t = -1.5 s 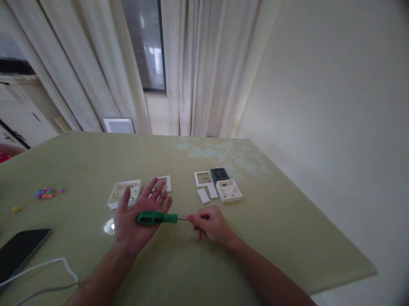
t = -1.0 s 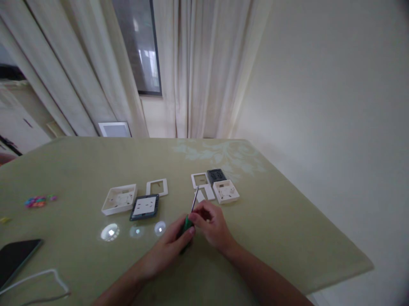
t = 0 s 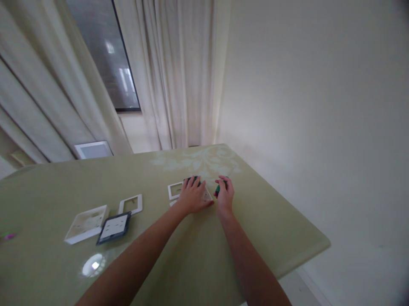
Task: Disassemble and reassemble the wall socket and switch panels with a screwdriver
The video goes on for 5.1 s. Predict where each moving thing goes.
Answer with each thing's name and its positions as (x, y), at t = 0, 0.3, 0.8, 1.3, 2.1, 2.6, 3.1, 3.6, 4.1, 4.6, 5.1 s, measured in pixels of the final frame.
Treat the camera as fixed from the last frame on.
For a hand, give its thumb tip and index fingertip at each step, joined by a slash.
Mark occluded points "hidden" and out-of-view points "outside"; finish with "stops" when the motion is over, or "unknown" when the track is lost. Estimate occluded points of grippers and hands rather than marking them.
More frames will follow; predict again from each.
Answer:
green-handled screwdriver: (219, 189) (216, 189) (209, 190) (203, 186) (201, 189) (199, 191) (183, 216) (190, 206) (182, 211) (173, 229) (176, 236)
white socket panel with dark rim: (114, 227) (114, 227) (114, 227) (114, 227) (114, 227) (117, 228) (158, 241) (164, 217) (154, 228) (157, 239) (162, 243)
white socket back box: (88, 224) (88, 224) (88, 224) (111, 233) (159, 253) (160, 258) stops
white switch back box: (206, 195) (200, 195) (176, 198) (171, 200) stops
dark switch module: (192, 179) (187, 179) (178, 182) (167, 185) stops
white switch cover frame: (175, 190) (173, 190) (150, 193) stops
left hand: (214, 203)/(206, 183) (206, 203)/(200, 185) (177, 203)/(175, 183) unknown
right hand: (220, 179)/(219, 177) (216, 181)/(215, 179) (210, 181)/(206, 180) (205, 186)/(202, 180) (205, 188)/(200, 182) (201, 193)/(196, 184) (170, 222)/(181, 209) (176, 212)/(185, 203) (167, 225)/(176, 207) (160, 268)/(160, 227) (167, 266)/(166, 235)

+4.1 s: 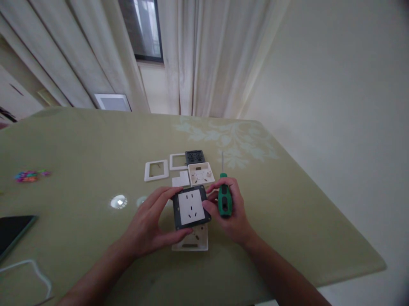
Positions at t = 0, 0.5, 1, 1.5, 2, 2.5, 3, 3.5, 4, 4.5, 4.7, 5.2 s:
green-handled screwdriver: (224, 195) (210, 211) (209, 215) (209, 212) (211, 209) (218, 207) (222, 197) (220, 198) (222, 198) (211, 206) stops
white socket panel with dark rim: (191, 207) (193, 217) (194, 220) (196, 216) (196, 214) (196, 214) (198, 217) (200, 219) (199, 217) (196, 216) stops
small metal screw: hidden hidden hidden hidden hidden hidden hidden hidden (181, 191) (181, 202) (183, 203) (184, 204)
left hand: (185, 224)/(182, 188) (186, 238)/(189, 197) (183, 238)/(190, 191) (187, 238)/(192, 200) (187, 235)/(192, 199) (189, 231)/(191, 200) (175, 189)/(173, 179) (158, 163)/(158, 164) (176, 187)/(179, 188) (179, 202)/(183, 204) stops
right hand: (205, 205)/(215, 188) (195, 247)/(197, 206) (198, 242)/(199, 212) (200, 236)/(199, 210) (202, 241)/(201, 207) (212, 232)/(208, 206) (208, 227)/(209, 193) (208, 233)/(206, 193) (210, 242)/(210, 191) (207, 235)/(205, 199) (207, 236)/(206, 200) (208, 235)/(206, 203)

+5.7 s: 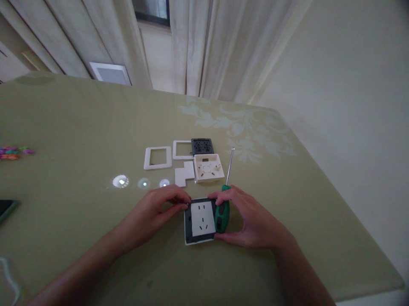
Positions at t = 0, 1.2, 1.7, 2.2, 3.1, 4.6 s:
green-handled screwdriver: (223, 210) (225, 212) (226, 212) (235, 210) stops
small metal screw: (188, 207) (190, 209) (190, 210) (191, 217) (192, 225) (191, 224)
left hand: (185, 204)/(191, 205) (184, 207)/(192, 209) (184, 209)/(193, 212) (186, 214)/(193, 217) (188, 223)/(197, 226) (188, 223)/(190, 227)
right hand: (216, 240)/(216, 207) (220, 241)/(218, 211) (219, 244)/(218, 213) (227, 258)/(231, 204) stops

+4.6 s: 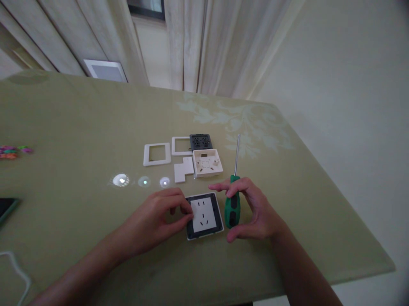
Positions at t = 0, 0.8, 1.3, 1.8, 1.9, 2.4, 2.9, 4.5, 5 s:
green-handled screwdriver: (233, 202) (231, 203) (230, 202) (252, 200) (266, 197) (269, 178) (213, 179) (203, 216) (198, 210)
left hand: (189, 215)/(190, 220) (187, 217)/(188, 221) (189, 217)/(191, 214) (194, 233)/(205, 197) (198, 233)/(206, 196) (205, 233)/(206, 196) (203, 231)/(204, 194) unknown
right hand: (226, 247)/(229, 198) (225, 245)/(227, 197) (224, 244)/(226, 195) (228, 210)/(243, 187) (232, 208)/(240, 186) (222, 185)/(242, 172) (186, 191)/(201, 179) (201, 231)/(188, 195) (206, 226)/(186, 190)

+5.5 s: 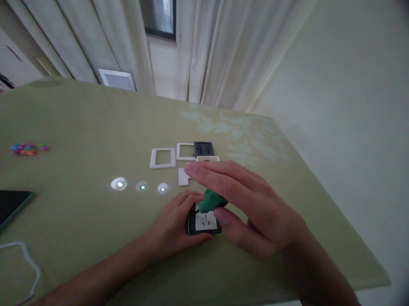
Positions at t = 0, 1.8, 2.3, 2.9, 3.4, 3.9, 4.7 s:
green-handled screwdriver: (210, 201) (211, 202) (212, 203) (216, 208) (260, 202) (256, 184) (258, 177)
white socket panel with dark rim: (205, 218) (206, 216) (204, 217) (202, 218) (207, 221) (209, 225) (209, 225)
small metal screw: hidden hidden hidden hidden hidden (158, 163) (214, 210)
left hand: (207, 231)/(209, 202) (207, 232)/(209, 202) (207, 236)/(208, 199) (205, 233)/(206, 204) (206, 242)/(205, 204) (154, 164)/(160, 162) (210, 203)/(213, 208)
right hand: (208, 220)/(190, 182) (205, 213)/(192, 181) (205, 218)/(190, 187) (200, 224)/(205, 200) (251, 179)/(259, 188) (275, 165)/(266, 175) (277, 164)/(270, 172)

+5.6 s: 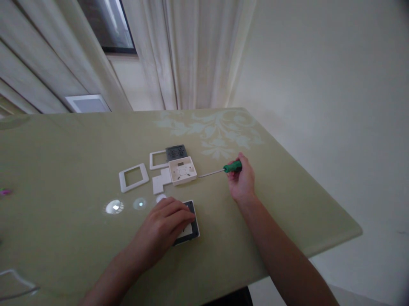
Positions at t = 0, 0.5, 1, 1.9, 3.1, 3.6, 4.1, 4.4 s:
green-handled screwdriver: (229, 167) (230, 168) (229, 168) (176, 176) (175, 189) (167, 197) (163, 190) (169, 191)
white socket panel with dark rim: (185, 225) (185, 225) (183, 224) (172, 220) (172, 219) stops
left hand: (190, 217)/(195, 219) (194, 215)/(193, 219) (191, 241)/(194, 201) (181, 236)/(185, 202) (181, 232)/(185, 205) (182, 229)/(184, 202) stops
right hand: (239, 152)/(238, 160) (239, 151)/(238, 160) (239, 151)/(240, 158) (162, 170)/(163, 173) (160, 196)/(158, 181) (160, 207)/(142, 188) (164, 199)/(140, 176) (162, 199)/(150, 175)

